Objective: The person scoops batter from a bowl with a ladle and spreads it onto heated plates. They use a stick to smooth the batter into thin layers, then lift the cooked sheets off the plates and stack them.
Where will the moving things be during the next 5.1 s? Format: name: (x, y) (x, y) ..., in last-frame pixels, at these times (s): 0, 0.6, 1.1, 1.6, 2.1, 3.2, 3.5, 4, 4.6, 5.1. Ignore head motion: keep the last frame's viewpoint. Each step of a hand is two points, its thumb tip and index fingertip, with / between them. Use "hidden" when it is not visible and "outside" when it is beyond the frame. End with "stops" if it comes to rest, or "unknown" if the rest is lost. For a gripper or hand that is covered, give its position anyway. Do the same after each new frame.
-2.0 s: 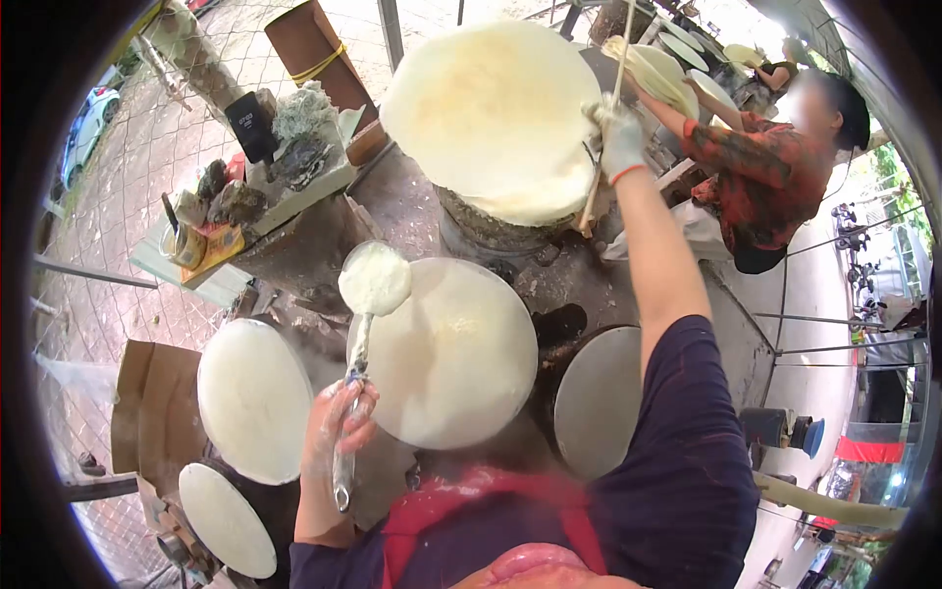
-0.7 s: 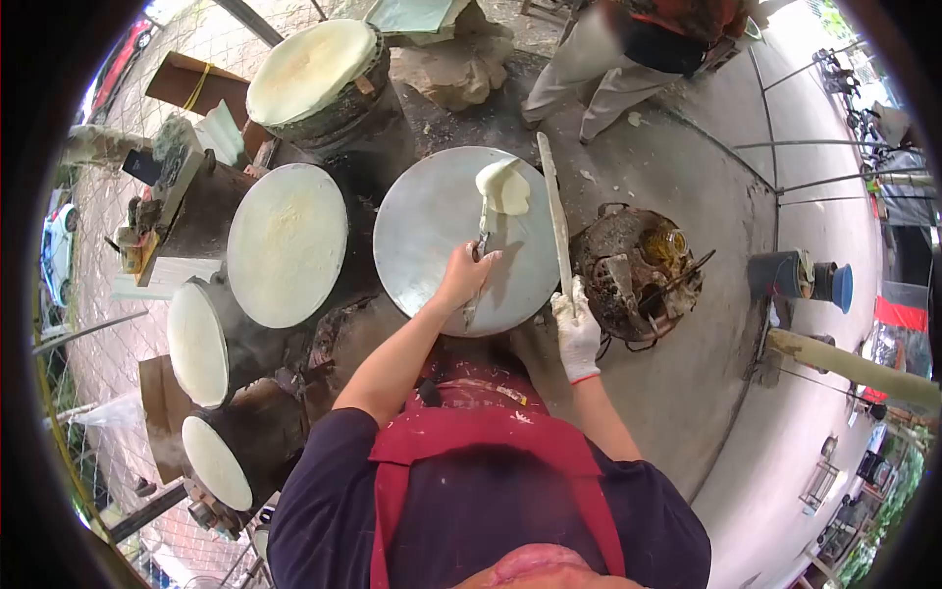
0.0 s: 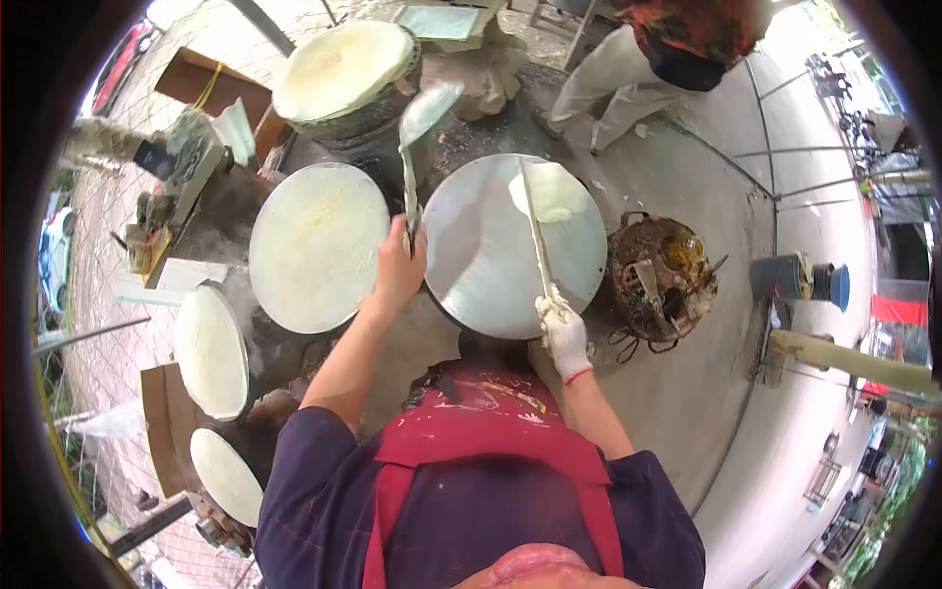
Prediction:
metal ladle: (409, 169) (365, 280) (386, 308) (402, 337) (401, 354) (456, 368) (351, 406) (370, 425) (460, 411) (473, 408)
long flat wooden stick: (537, 247) (570, 247) (530, 241) (528, 248) (538, 195) (534, 311) (489, 318) (549, 302) (561, 325) (589, 268)
left hand: (423, 232)/(414, 223) (378, 320)/(380, 320) (409, 341)/(410, 347) (431, 364)/(434, 371) (430, 375)/(432, 381) (452, 416)/(444, 410) (379, 445)/(378, 443) (402, 456)/(404, 460) (488, 438)/(490, 444) (503, 435)/(505, 442)
right hand: (551, 309)/(558, 295) (572, 290)/(575, 278) (563, 285)/(558, 272) (583, 268)/(572, 257) (589, 240)/(575, 229) (545, 362)/(537, 362) (483, 346)/(488, 350) (551, 347)/(555, 351) (597, 350)/(599, 348) (617, 304)/(617, 287)

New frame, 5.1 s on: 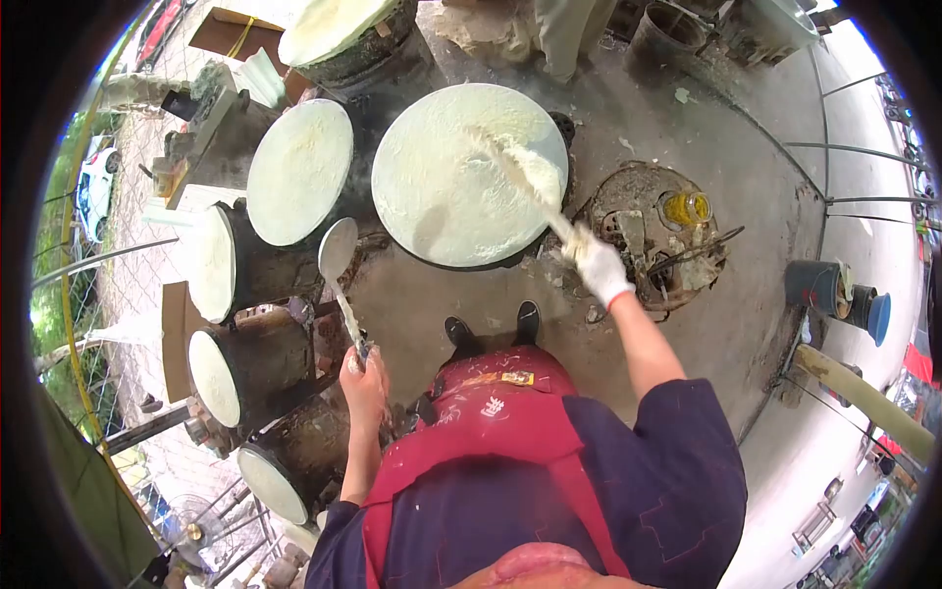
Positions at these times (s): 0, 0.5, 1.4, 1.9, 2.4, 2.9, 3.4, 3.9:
metal ladle: (347, 312) (356, 293) (416, 178) (433, 220) (322, 239) (283, 351) (212, 414) (200, 426)
long flat wooden stick: (537, 199) (527, 175) (525, 212) (511, 219) (537, 222) (516, 242) (295, 284) (201, 262)
left hand: (375, 349)/(375, 355) (384, 333)/(385, 339) (432, 202)/(428, 214) (453, 236)/(449, 240) (320, 265)/(336, 274) (281, 380)/(293, 377) (221, 429)/(224, 426) (209, 442)/(207, 434)
right hand: (564, 242)/(574, 227) (549, 228)/(554, 200) (566, 255)/(560, 241) (518, 283)/(513, 283) (547, 269)/(550, 249) (538, 280)/(538, 264) (337, 314)/(332, 290) (212, 282)/(213, 264)

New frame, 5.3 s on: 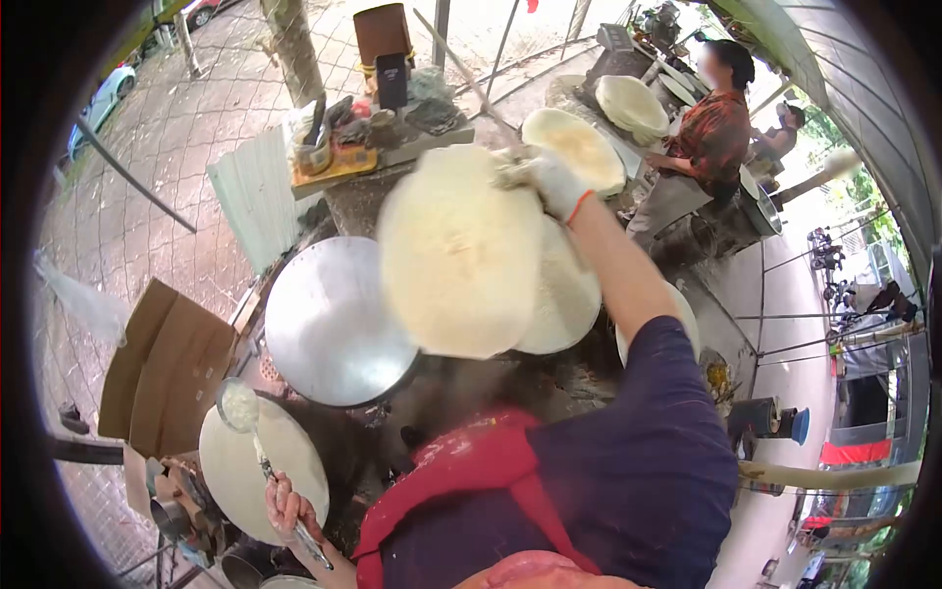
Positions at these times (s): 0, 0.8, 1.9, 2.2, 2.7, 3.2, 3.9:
metal ladle: (262, 456) (407, 452) outside outside outside outside outside
long flat wooden stick: (483, 100) (552, 159) outside outside outside outside outside
thin round cooked sheet: (461, 250) (571, 151) stops
left hand: (266, 488)/(277, 475) (421, 493)/(427, 469) outside outside outside outside outside
right hand: (503, 172)/(497, 161) (583, 168)/(579, 159) outside outside outside outside outside

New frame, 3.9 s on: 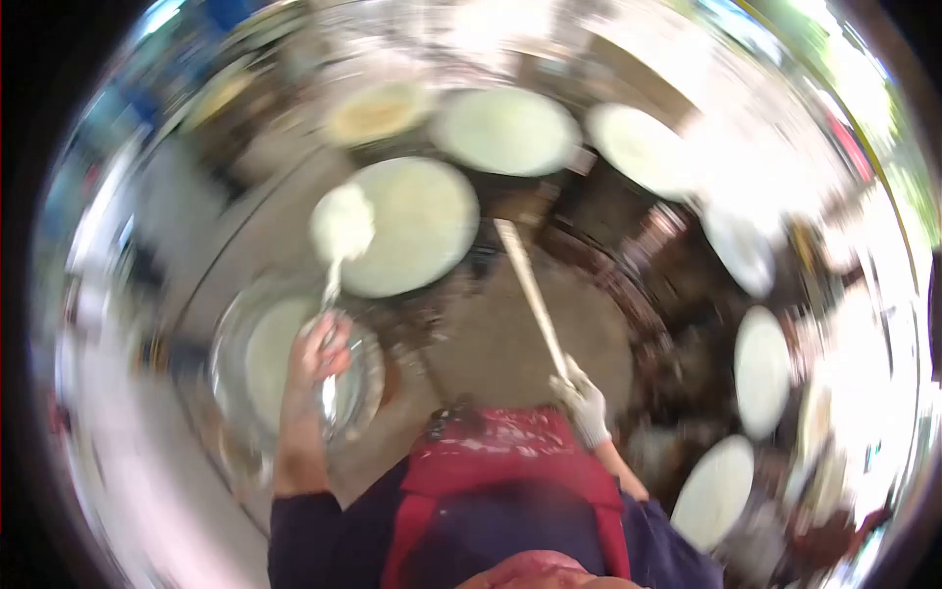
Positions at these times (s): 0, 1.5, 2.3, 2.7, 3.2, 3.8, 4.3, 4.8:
metal ladle: (333, 284) (754, 217) (720, 167) (730, 170) (728, 172) (713, 178) (718, 183) (713, 223)
long flat wooden stick: (536, 306) (758, 269) (763, 235) (754, 233) (765, 245) (752, 240) (756, 245) (754, 257)
left hand: (326, 317)/(347, 334) (752, 221)/(747, 218) (717, 178)/(716, 181) (728, 183)/(727, 184) (728, 188)/(728, 190) (713, 192)/(712, 195) (716, 191)/(710, 190) (706, 224)/(702, 220)
right hand: (557, 385)/(569, 365) (751, 276)/(752, 277) (761, 255)/(758, 254) (760, 257)/(756, 257) (771, 265)/(768, 262) (767, 262)/(762, 263) (773, 265)/(768, 263) (772, 281)/(763, 279)

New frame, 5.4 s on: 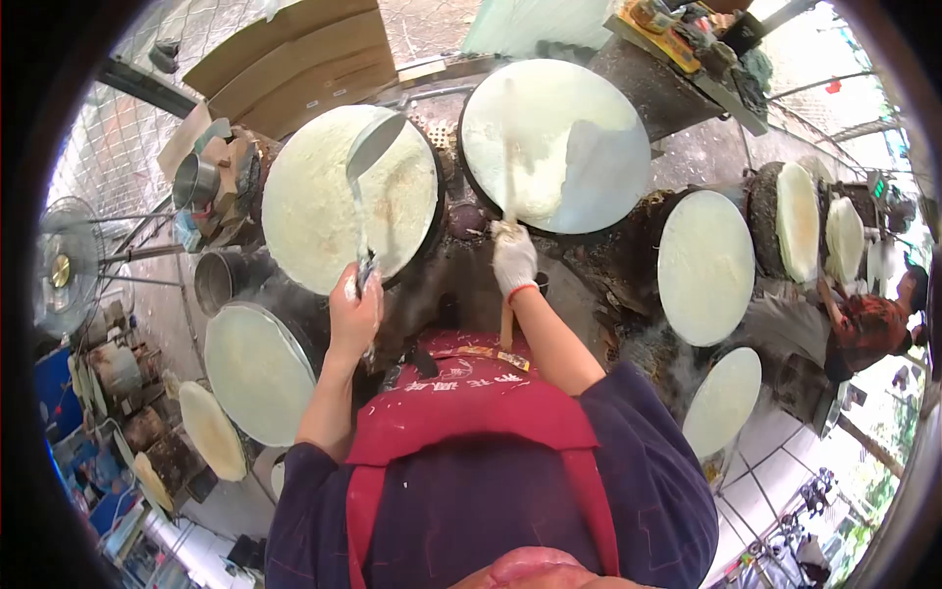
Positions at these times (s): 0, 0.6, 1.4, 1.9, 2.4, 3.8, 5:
metal ladle: (362, 228) (407, 249) (495, 249) (511, 247) (549, 191) (458, 255) (307, 558)
long flat wooden stick: (509, 199) (603, 200) (627, 144) (667, 196) (644, 203) (621, 229) (263, 303)
thin round cooked sheet: (349, 199) (349, 199) (349, 199) (349, 199) (349, 199) (349, 199) (332, 209)
left hand: (377, 274)/(379, 276) (433, 290)/(435, 299) (517, 290)/(518, 300) (528, 279)/(527, 287) (565, 230)/(560, 246) (437, 298)/(472, 302) (329, 575)/(322, 566)
right hand: (499, 225)/(500, 230) (595, 237)/(593, 247) (645, 181)/(651, 181) (654, 232)/(652, 217) (660, 235)/(650, 243) (618, 273)/(612, 263) (295, 303)/(283, 268)

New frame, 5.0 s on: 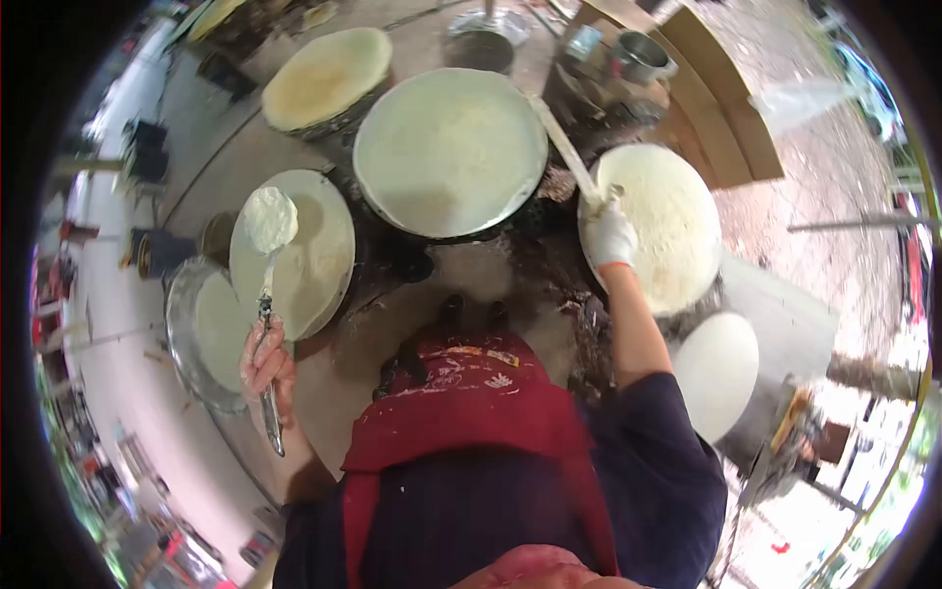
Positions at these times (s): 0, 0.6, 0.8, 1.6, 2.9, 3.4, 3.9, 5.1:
metal ladle: (266, 287) (210, 384) (190, 406) (201, 467) (173, 373) (195, 371) (238, 344) (133, 358)
long flat wooden stick: (577, 169) (483, 23) (292, 163) (249, 344) (388, 40) (261, 142) (263, 338) (279, 345)
thin round cooked sheet: (655, 228) (618, 48) (384, 118) (275, 263) (331, 77) stops
thin round cooked sheet: (294, 253) (294, 253) (294, 253) (294, 253) (336, 78) hidden hidden hidden
left hand: (253, 328)/(271, 320) (213, 411)/(220, 400) (198, 434)/(203, 426) (210, 487)/(210, 475) (179, 402)/(179, 385) (201, 385)/(207, 387) (239, 354)/(241, 357) (144, 372)/(153, 378)
right hand: (590, 212)/(617, 194) (567, 81)/(567, 57) (305, 171)/(301, 151) (268, 341)/(265, 324) (374, 65)/(382, 63) (259, 157)/(266, 156) (272, 390)/(278, 371) (296, 412)/(307, 391)

